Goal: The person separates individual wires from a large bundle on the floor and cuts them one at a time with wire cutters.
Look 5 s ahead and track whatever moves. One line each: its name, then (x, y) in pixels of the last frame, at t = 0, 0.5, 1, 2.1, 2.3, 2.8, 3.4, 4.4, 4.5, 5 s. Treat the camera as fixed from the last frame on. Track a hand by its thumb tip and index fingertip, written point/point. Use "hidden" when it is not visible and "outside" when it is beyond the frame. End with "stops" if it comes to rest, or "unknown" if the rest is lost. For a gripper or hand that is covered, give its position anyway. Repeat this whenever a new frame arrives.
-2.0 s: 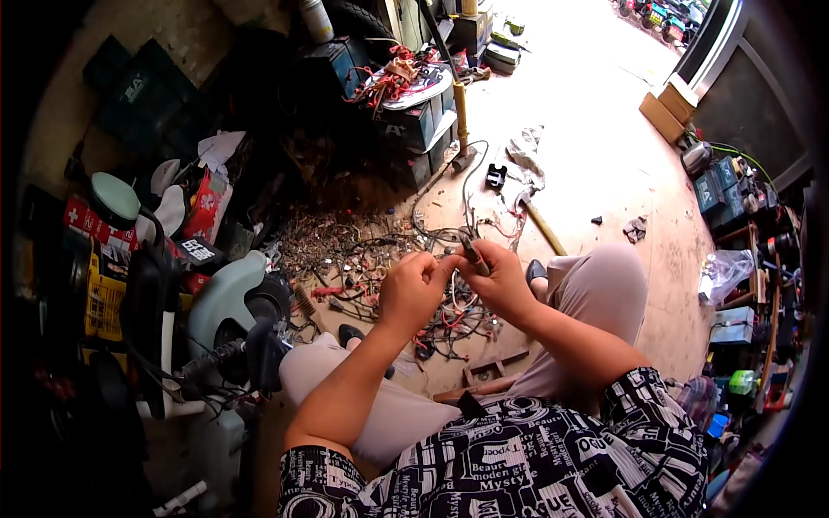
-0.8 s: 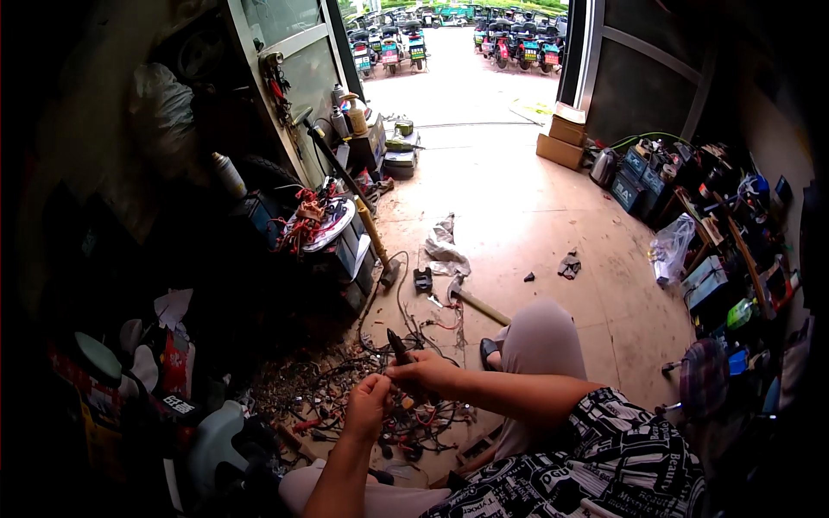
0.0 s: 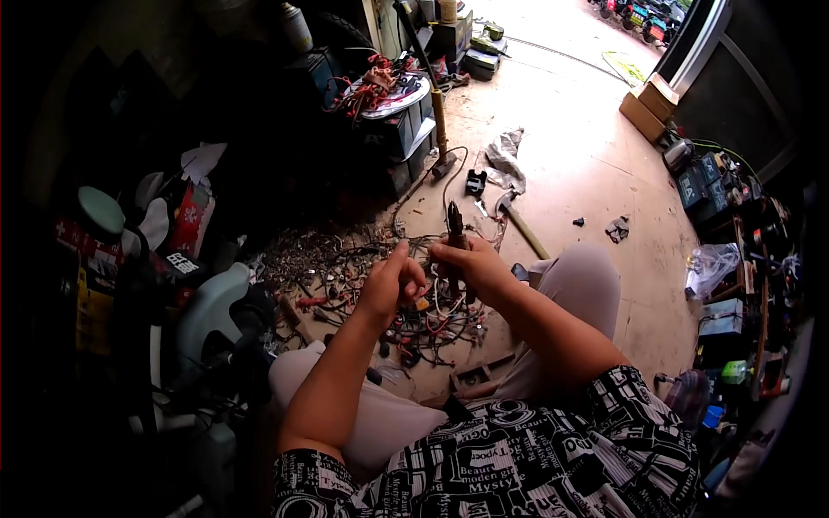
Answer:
metal cutting pliers: (456, 238) (454, 243) (450, 231) (443, 240) (442, 237) (444, 262) (414, 273) (419, 272) stops
short black cable: (420, 247) (430, 256) (424, 251) (423, 266) (424, 267) (404, 265) (382, 250) (385, 262) stops
left hand: (401, 243)/(419, 281) (417, 251)/(428, 264) (424, 256)/(426, 273) (424, 276)/(428, 274) (421, 278)/(424, 272) (405, 272)/(403, 265) (385, 260)/(386, 252) (373, 256)/(388, 259) (374, 256)/(388, 259) (378, 262)/(391, 265)
right hand: (436, 246)/(433, 254) (433, 252)/(433, 251) (430, 241)/(427, 245) (422, 252)/(425, 253) (426, 246)/(429, 258) (427, 255)/(435, 269) (429, 293)/(412, 246) (430, 287)/(417, 247) (430, 287)/(418, 247) (430, 289)/(418, 254)

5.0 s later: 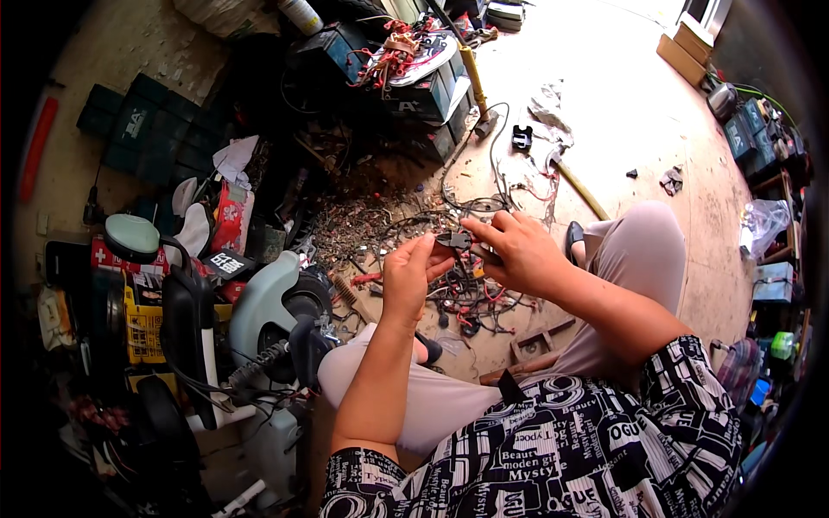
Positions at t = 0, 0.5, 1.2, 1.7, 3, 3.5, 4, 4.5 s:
metal cutting pliers: (474, 247) (474, 250) (473, 247) (486, 259) (473, 247) (508, 207) (497, 221) (505, 211)
short black cable: (438, 240) (439, 242) (441, 240) (452, 257) (452, 247) (471, 251) (480, 247) (478, 234)
left hand: (427, 235)/(442, 238) (428, 240)/(442, 242) (433, 235)/(450, 240) (443, 249)/(452, 265) (469, 251)/(473, 260) (471, 252)/(482, 260) (475, 255)/(481, 265) (478, 243)/(471, 235)
right hand: (485, 260)/(470, 224) (485, 262)/(470, 231) (480, 254)/(489, 241) (490, 266)/(503, 260) (482, 253)/(492, 245) (497, 226)/(498, 232) (489, 238)/(493, 248) (489, 222)/(485, 228)

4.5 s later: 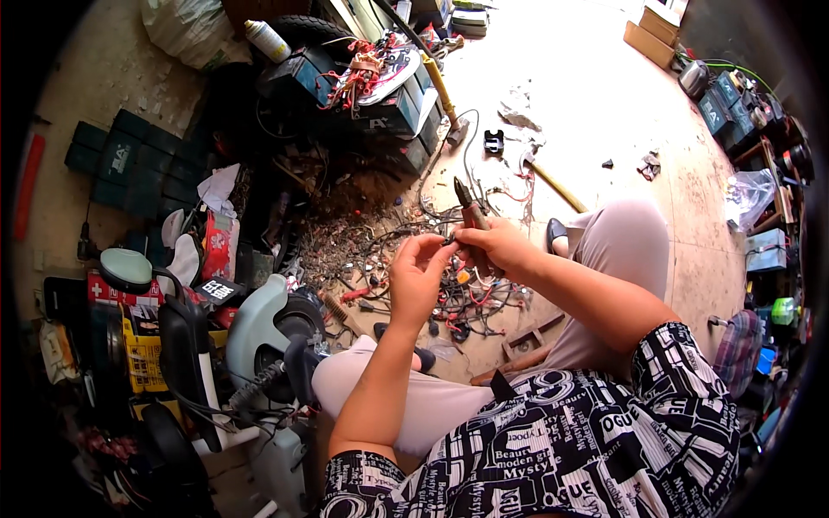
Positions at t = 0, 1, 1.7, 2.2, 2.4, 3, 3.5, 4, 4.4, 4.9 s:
metal cutting pliers: (473, 216) (455, 219) (466, 216) (463, 228) (457, 230) (452, 204) (454, 206) (455, 216) (459, 213) (451, 206)
short black cable: (448, 241) (431, 234) (442, 229) (447, 243) (442, 246) hidden hidden hidden (446, 233) (441, 230)
left hand: (449, 250)/(443, 243) (425, 236)/(424, 233) (438, 234)/(439, 237) (452, 250)/(457, 260) (450, 256)/(453, 268) (450, 239)/(447, 255) (449, 240)/(446, 256) (428, 225)/(452, 246) (444, 236)/(454, 250) (445, 236)/(446, 250)
right hand: (458, 228)/(455, 235) (435, 230)/(433, 233) (451, 225)/(448, 235) (450, 242)/(455, 250) (443, 244)/(449, 253) (441, 227)/(448, 235) (441, 222)/(450, 232) (439, 230)/(445, 235) (445, 226)/(450, 235) (440, 221)/(447, 231)

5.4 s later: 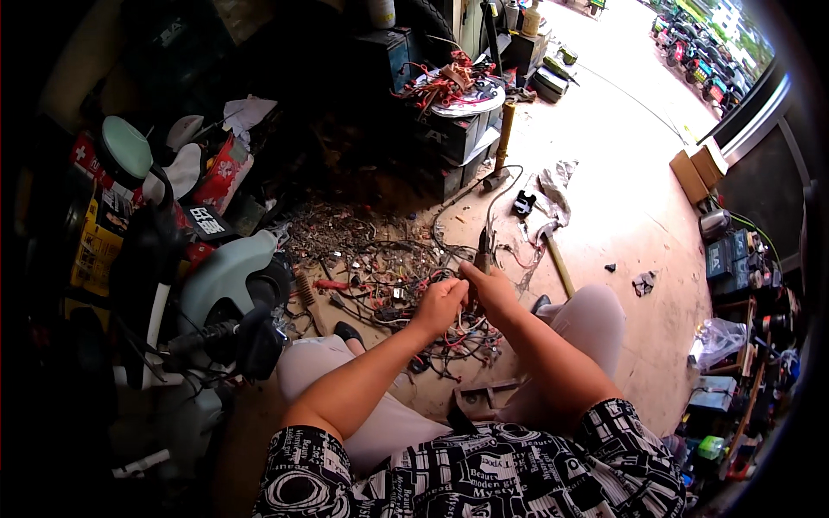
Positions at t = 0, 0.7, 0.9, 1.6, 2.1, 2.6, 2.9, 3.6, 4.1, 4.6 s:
metal cutting pliers: (482, 256) (473, 261) (475, 262) (488, 256) (481, 257) (478, 243) (484, 245) (582, 260) (539, 258) (615, 250)
short black cable: (462, 275) (456, 276) (460, 280) (460, 271) (467, 260) (460, 249) (475, 256) (537, 295) (500, 285) (581, 295)
left hand: (466, 282)/(463, 302) (462, 282)/(459, 297) (466, 288)/(461, 301) (459, 279)/(460, 265) (454, 260)/(456, 258) (441, 239)/(451, 251) (464, 243)/(468, 258) (507, 337)/(497, 346) (471, 304)/(456, 310) (515, 373)/(490, 385)
right hand: (464, 266)/(465, 281) (458, 268)/(461, 275) (461, 272)/(464, 281) (468, 256)/(467, 271) (464, 256)/(452, 272) (458, 247)/(444, 253) (461, 254)/(457, 262) (567, 259)/(562, 262) (528, 253)/(523, 253) (605, 245)/(599, 244)

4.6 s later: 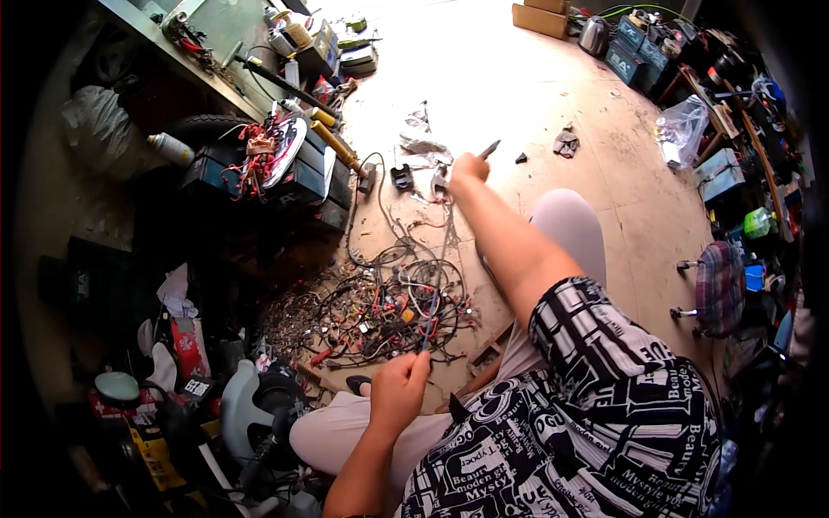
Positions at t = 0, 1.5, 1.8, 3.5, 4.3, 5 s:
metal cutting pliers: (484, 154) (552, 56) (554, 76) (444, 279) stops
short black cable: (447, 240) (511, 75) (539, 117) (536, 145) stops
red wire with ring terminals: hidden hidden hidden hidden (424, 336) (347, 316)
tangled bundle of wires: (395, 308) (395, 308) (395, 308) (395, 308) (395, 308) (366, 291)
left hand: (425, 355)/(416, 376) (435, 381)/(435, 387) (483, 366)/(478, 375) (485, 382)/(483, 379) (413, 335)/(420, 334) (363, 316)/(364, 318)
right hand: (470, 159)/(467, 162) (549, 62)/(556, 60) (543, 86)/(554, 94) (445, 292)/(454, 288) (446, 294)/(436, 281) (444, 302)/(437, 286)

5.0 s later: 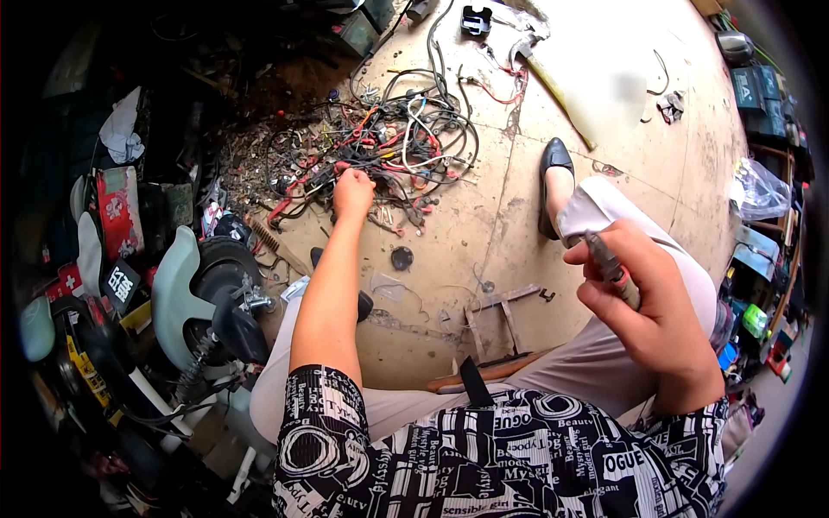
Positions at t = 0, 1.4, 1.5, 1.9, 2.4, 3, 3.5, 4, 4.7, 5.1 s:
metal cutting pliers: (611, 269) (494, 163) (487, 156) (435, 181) (438, 210) (426, 207) (426, 203) (487, 215) (524, 184) (510, 192)
red wire with ring terminals: (342, 170) (282, 161) (287, 159) (333, 161) (342, 171) (359, 179) (357, 186) hidden hidden (493, 182)
left hand: (364, 175)/(363, 178) (295, 195)/(323, 209) (304, 190)/(331, 203) (335, 186)/(361, 181) (326, 189)/(348, 179) (347, 195)/(353, 181) (349, 202)/(348, 186) (400, 201)/(404, 186) (487, 197)/(492, 177) (531, 245)/(528, 226)
right hand: (587, 297)/(587, 262) (469, 200)/(465, 191) (465, 188)/(451, 169) (417, 225)/(415, 194) (435, 254)/(430, 222) (435, 254)/(417, 233) (434, 243)/(410, 231) (458, 235)/(483, 258) (505, 204)/(528, 222) (497, 218)/(496, 227)

